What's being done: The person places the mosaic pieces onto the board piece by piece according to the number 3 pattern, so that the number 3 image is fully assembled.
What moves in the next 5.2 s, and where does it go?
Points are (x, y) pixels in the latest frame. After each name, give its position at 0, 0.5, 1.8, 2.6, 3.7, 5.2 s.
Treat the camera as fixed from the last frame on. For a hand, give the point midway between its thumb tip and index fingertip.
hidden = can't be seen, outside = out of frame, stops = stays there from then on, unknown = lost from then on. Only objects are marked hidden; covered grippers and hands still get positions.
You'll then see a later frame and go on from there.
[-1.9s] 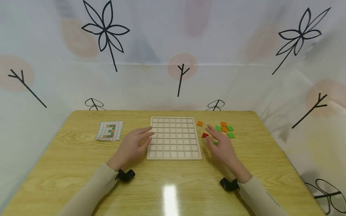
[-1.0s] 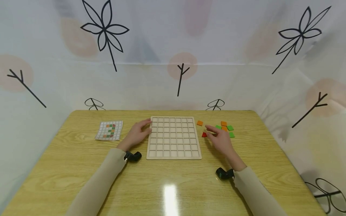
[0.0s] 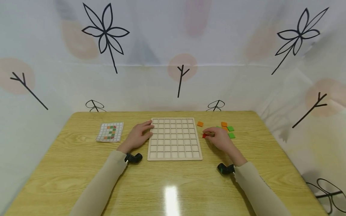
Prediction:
red quarter-circle mosaic tile: (205, 136) (205, 136) (205, 130) (189, 125) (181, 124) (179, 124)
right hand: (210, 136) (210, 136) (205, 132) (194, 124) (187, 122) (185, 124)

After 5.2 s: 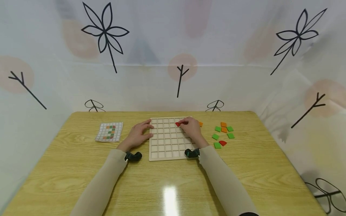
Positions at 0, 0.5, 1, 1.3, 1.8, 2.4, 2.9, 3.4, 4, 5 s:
right hand: (184, 124) (184, 125) (184, 126) (183, 126) (184, 127) (190, 122) (208, 122) (220, 129) (220, 137) (219, 137)

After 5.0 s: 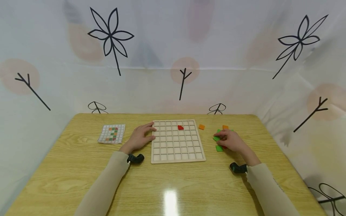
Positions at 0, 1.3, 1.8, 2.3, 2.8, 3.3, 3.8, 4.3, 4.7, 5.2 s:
green square mosaic tile: (216, 139) (190, 131) (184, 132) (179, 131) (175, 130) stops
right hand: (221, 140) (193, 131) (186, 132) (182, 131) (179, 131) (179, 129) (179, 129) (179, 129) (179, 129) (182, 127)

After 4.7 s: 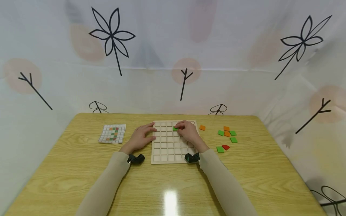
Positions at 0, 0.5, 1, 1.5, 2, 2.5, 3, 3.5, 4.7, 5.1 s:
orange square mosaic tile: (202, 128) (202, 128) (202, 128) (202, 128) (202, 127) (202, 128) (203, 128) (201, 129) (201, 126) (196, 126)
right hand: (180, 130) (183, 127) (195, 125) (205, 127) (207, 128) (207, 128) (207, 127) (205, 129) (205, 127) (199, 127)

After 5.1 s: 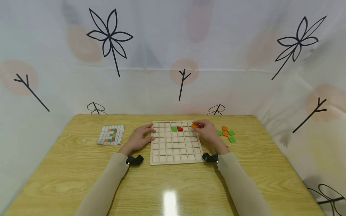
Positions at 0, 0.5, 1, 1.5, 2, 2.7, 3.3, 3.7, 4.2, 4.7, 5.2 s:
orange square mosaic tile: (194, 126) (187, 128) (177, 128) (171, 128) stops
right hand: (198, 127) (190, 128) (181, 129) (175, 128) (174, 130) (175, 129) (175, 129) (175, 129) (174, 129) (179, 125) (191, 124)

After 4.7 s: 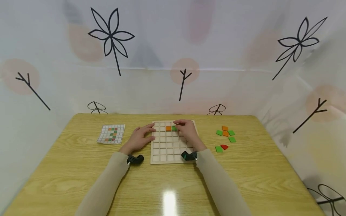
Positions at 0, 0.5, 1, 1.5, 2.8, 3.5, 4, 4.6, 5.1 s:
green square mosaic tile: (219, 149) (219, 149) (219, 149) (219, 149) (219, 148) (212, 144) (202, 140) (190, 135) (185, 134)
right hand: (179, 124) (191, 124) (211, 129) (222, 139) (223, 149) (217, 144) (205, 141) (194, 136) (188, 135)

